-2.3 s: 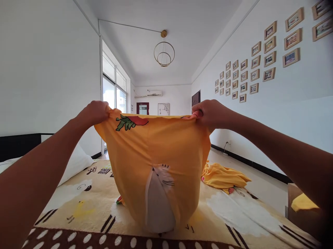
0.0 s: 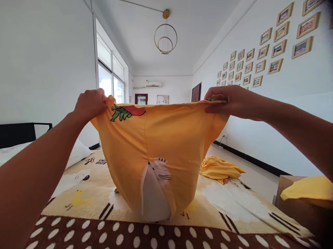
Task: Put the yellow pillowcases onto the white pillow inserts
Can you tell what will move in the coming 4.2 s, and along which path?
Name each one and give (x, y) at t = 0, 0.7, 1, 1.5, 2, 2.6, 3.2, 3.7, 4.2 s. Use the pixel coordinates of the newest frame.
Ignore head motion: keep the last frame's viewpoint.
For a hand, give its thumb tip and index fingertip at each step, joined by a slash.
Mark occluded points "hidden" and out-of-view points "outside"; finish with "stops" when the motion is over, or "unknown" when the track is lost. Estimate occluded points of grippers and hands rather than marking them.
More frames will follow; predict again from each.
yellow pillowcase with white pillow insert: (155, 154) (155, 155) (154, 153) (153, 155) (157, 158) (154, 161) (156, 156) (158, 160) (155, 153)
left hand: (109, 101)/(102, 102) (106, 105)/(102, 105) (104, 109)/(105, 107) (106, 106)/(106, 107) (108, 109)/(109, 108) (148, 124)/(138, 125) (149, 115)/(138, 119) (120, 125)/(116, 122) (99, 108)/(93, 109)
right hand: (202, 111)/(207, 108) (198, 114)/(208, 117) (201, 111)/(213, 113) (201, 111)/(193, 107) (190, 121)/(193, 121) (196, 126)/(201, 123) (204, 121)/(211, 120) (221, 121)/(221, 122) (211, 115)/(216, 121)

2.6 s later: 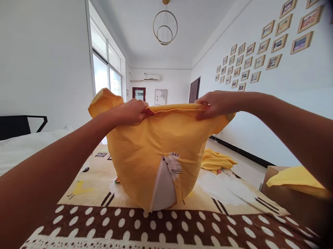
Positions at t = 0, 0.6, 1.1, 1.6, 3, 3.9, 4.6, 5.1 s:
yellow pillowcase with white pillow insert: (157, 151) (159, 146) (162, 149) (158, 143) stops
left hand: (151, 115)/(141, 117) (154, 106)/(142, 110) (124, 116)/(120, 113) (101, 98)/(95, 100) (105, 94)/(96, 95) (104, 97)/(94, 98) (103, 100)/(92, 101) (103, 100)/(92, 102)
right hand: (198, 118)/(203, 115) (205, 113)/(213, 112) (222, 113)/(222, 114) (213, 108)/(217, 113) (215, 103)/(230, 106) (219, 104)/(219, 104) (218, 100)/(217, 104) (216, 100)/(218, 102)

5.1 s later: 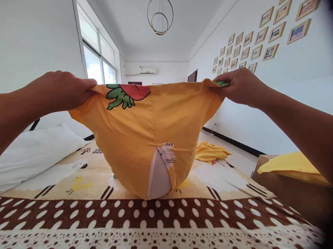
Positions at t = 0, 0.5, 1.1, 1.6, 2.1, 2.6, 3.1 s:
yellow pillowcase with white pillow insert: (151, 135) (151, 137) (153, 136) (151, 137) (152, 138) (155, 139) (156, 141)
left hand: (93, 95)/(82, 96) (94, 95)/(87, 97) (96, 92)/(88, 94) (91, 95)/(81, 97) (94, 92)/(85, 95) (97, 92)/(91, 92) (101, 92)/(93, 94)

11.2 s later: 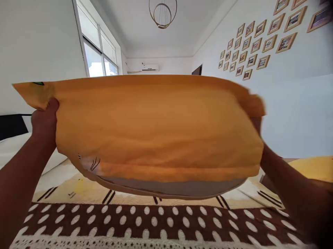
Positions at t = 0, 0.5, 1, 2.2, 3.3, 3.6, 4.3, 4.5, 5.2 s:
yellow pillowcase with white pillow insert: (156, 135) (145, 167) (152, 195) (153, 192) (150, 200) (145, 195) (144, 216) (146, 212) (154, 192)
right hand: (238, 108)/(235, 111) (233, 111)/(237, 113) (186, 168)/(186, 165) (183, 154)/(189, 154) (186, 154)/(187, 159) (186, 157)/(187, 156) (177, 179)/(178, 180) (179, 176)/(180, 178) (188, 169)/(190, 174)

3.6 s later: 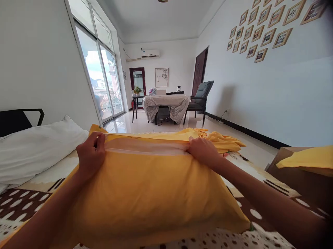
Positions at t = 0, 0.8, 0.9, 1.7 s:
yellow pillowcase with white pillow insert: (148, 187) (148, 204) (149, 200) (157, 183)
left hand: (103, 138)/(105, 140) (112, 166)/(112, 172) (113, 164)/(114, 168) (185, 172)/(185, 174)
right hand: (191, 147)/(192, 146) (181, 169)/(181, 170) (182, 167)/(183, 168) (192, 160)/(194, 164)

